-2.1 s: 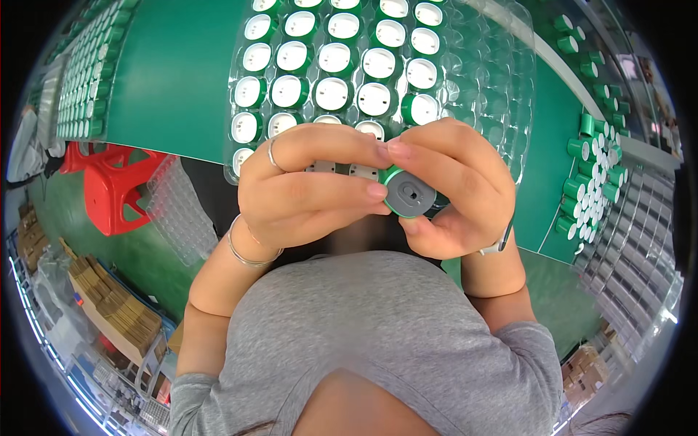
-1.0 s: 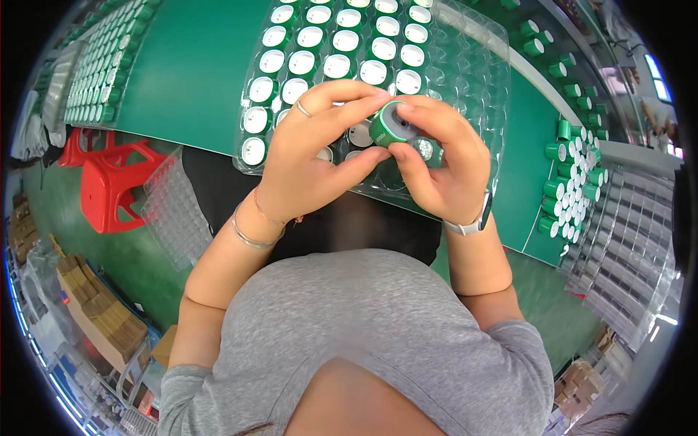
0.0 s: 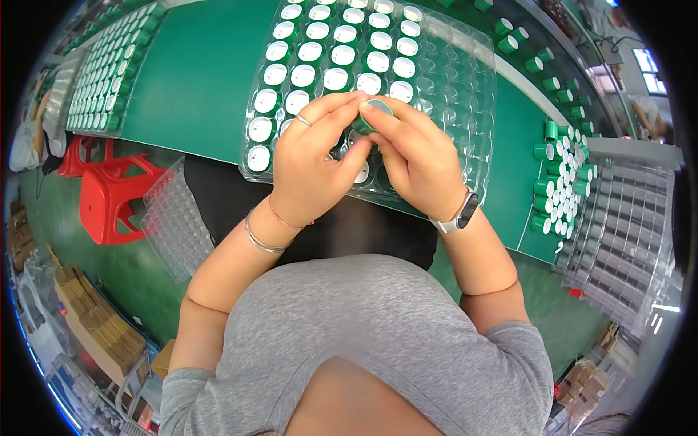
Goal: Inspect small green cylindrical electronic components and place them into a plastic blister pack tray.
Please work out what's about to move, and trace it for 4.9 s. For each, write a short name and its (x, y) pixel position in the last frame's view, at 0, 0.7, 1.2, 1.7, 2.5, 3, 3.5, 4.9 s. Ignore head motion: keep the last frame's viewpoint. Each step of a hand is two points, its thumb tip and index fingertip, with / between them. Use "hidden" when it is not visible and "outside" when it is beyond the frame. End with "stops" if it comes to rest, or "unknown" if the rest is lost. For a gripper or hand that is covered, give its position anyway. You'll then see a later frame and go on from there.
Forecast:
green cylindrical component: (373, 116) (382, 112) (380, 112) (378, 116) (378, 128) (379, 131) (375, 127) (522, 114)
left hand: (361, 135)/(367, 100) (358, 125)/(386, 86) (368, 135)/(379, 88) (366, 138)/(379, 94) (360, 149)/(380, 102) (359, 151)/(381, 107) (362, 148)/(377, 105) (365, 152)/(381, 127)
right hand: (375, 136)/(366, 116) (374, 130)/(390, 95) (371, 131)/(389, 100) (367, 138)/(387, 103) (366, 149)/(389, 111) (366, 154)/(391, 115) (370, 151)/(367, 127) (511, 115)/(526, 105)

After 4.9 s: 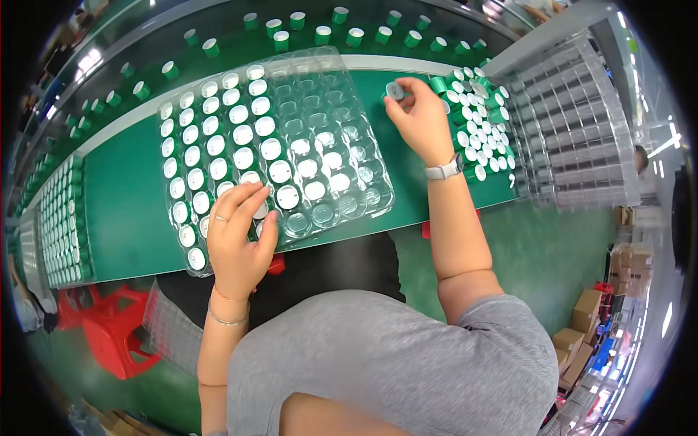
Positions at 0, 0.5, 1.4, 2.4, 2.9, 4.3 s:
green cylindrical component: hidden hidden (334, 30) (240, 193) (240, 193) (228, 184)
left hand: (268, 213)/(265, 189) (268, 215)/(271, 199) (265, 211)/(260, 195) (254, 209)/(230, 185) (252, 208)/(228, 181) (245, 192)/(217, 159)
right hand: (386, 100)/(396, 81) (391, 48)/(403, 29) (336, 38)/(338, 21) (274, 179)/(249, 153) (272, 182)/(251, 155) (278, 180)/(254, 151)

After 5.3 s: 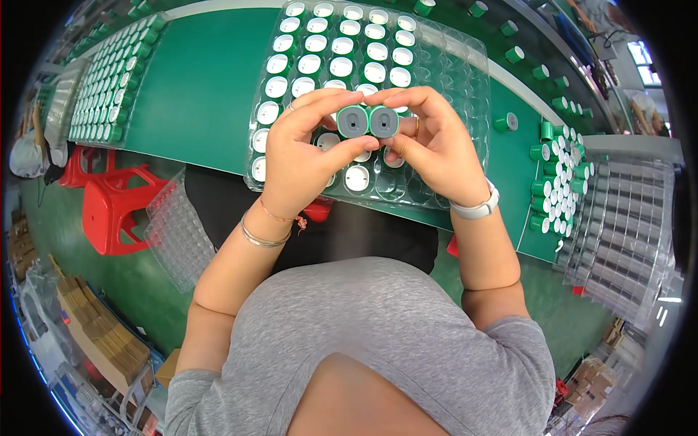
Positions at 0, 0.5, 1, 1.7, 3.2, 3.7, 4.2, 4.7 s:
green cylindrical component: (352, 121) (350, 110) (371, 127) hidden (433, 33) stops
green cylindrical component: (382, 121) (408, 162) (391, 185) stops
left hand: (371, 145)/(359, 97) (357, 135)/(345, 92) (365, 156)/(363, 108) (395, 215)/(432, 160) unknown
right hand: (393, 137)/(386, 103) (412, 184)/(412, 140) (393, 201)/(400, 156) (414, 32)/(424, 19) unknown

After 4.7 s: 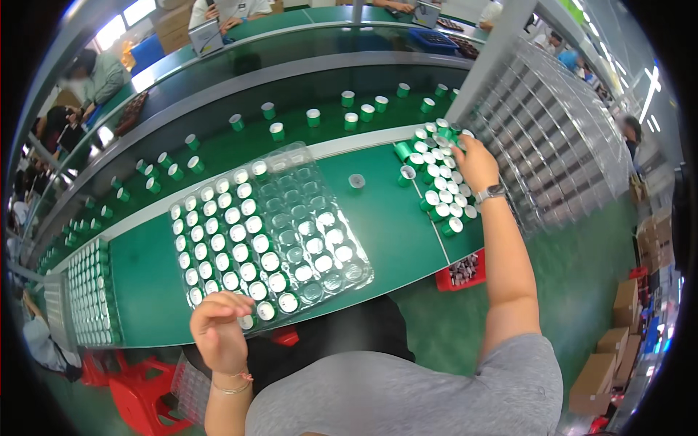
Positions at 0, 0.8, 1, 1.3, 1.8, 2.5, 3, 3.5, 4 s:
green cylindrical component: hidden (269, 261) (278, 233) (267, 244) (267, 247) (270, 250) (261, 230) (264, 246) (264, 245)
left hand: (210, 334)/(229, 312) (251, 271)/(234, 249) (247, 275)/(229, 251) (251, 278)/(232, 250) (251, 280)/(235, 254) (230, 249)/(240, 261) (235, 264)/(221, 237) (256, 273)/(229, 239) (256, 271)/(226, 235)
right hand: (455, 147)/(462, 136) (251, 244)/(244, 235) (268, 238)/(257, 226) (273, 260)/(251, 236) (274, 264)/(254, 241) (260, 230)/(270, 247) (264, 242)/(252, 220) (272, 259)/(251, 240) (271, 259)/(250, 240)

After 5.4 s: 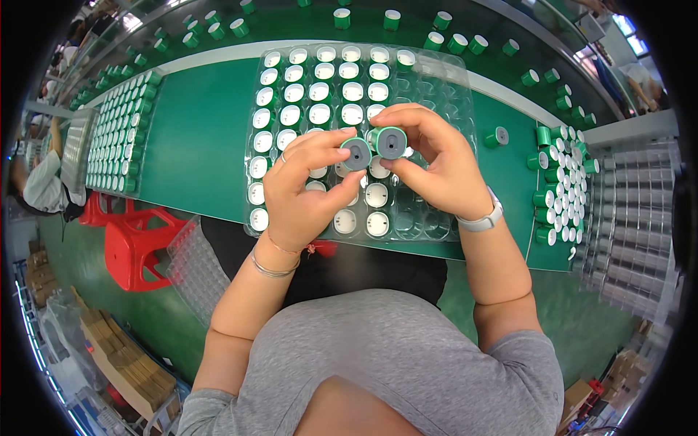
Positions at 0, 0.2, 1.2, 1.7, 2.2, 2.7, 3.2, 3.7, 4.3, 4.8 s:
green cylindrical component: (356, 154) (359, 156) (366, 160) (374, 164) (372, 171) (365, 158) (363, 158) (333, 148) (331, 158) (325, 156)
green cylindrical component: (388, 142) (391, 141) (420, 148) (414, 156) (412, 160) (425, 148) (417, 159) (408, 150) (379, 178) (372, 168)
left hand: (356, 173)/(343, 150) (360, 175)/(342, 147) (361, 175)/(328, 135) (376, 181)/(362, 146) (375, 187)/(364, 149) (365, 178)/(317, 144) (363, 175)/(323, 141) (336, 170)/(335, 141) (374, 193)/(374, 151) (362, 181)/(369, 143)
right hand: (391, 162)/(378, 123) (390, 164)/(380, 122) (395, 162)/(396, 132) (381, 157)/(383, 153) (381, 153)/(380, 156) (399, 136)/(382, 136) (384, 170)/(372, 144) (393, 170)/(384, 104) (378, 205)/(373, 129) (385, 169)/(357, 148)

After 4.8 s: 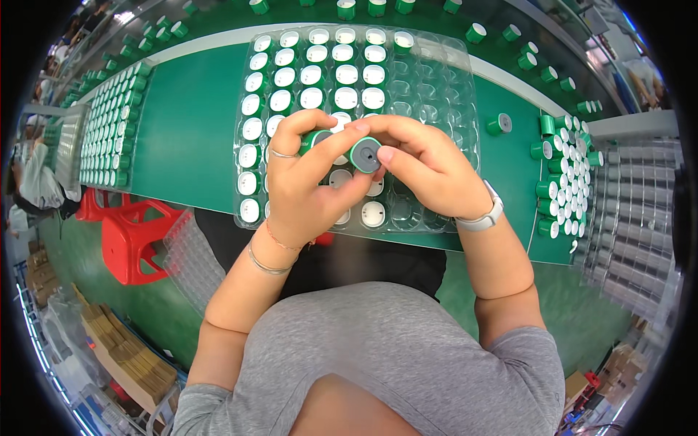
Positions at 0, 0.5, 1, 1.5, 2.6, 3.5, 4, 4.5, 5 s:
green cylindrical component: (316, 143) (325, 156) (333, 169) (333, 169) (323, 152) (341, 146) (342, 142) stops
green cylindrical component: (366, 155) (366, 157) (365, 157) (367, 161) (375, 141) (379, 139) (379, 137) (379, 135) (387, 143)
left hand: (357, 168)/(362, 129) (367, 172)/(355, 140) (364, 173)/(356, 144) (368, 176)/(358, 147) (341, 164)/(353, 127) (354, 165)/(316, 97) (355, 163)/(308, 92) (357, 166)/(313, 95) (352, 161)/(315, 92)
right hand: (380, 156)/(351, 134) (371, 147)/(354, 141) (369, 145)/(355, 146) (369, 147)/(359, 149) (383, 162)/(362, 128) (376, 162)/(363, 121) (375, 160)/(362, 119) (376, 162)/(364, 110) (358, 174)/(349, 118)

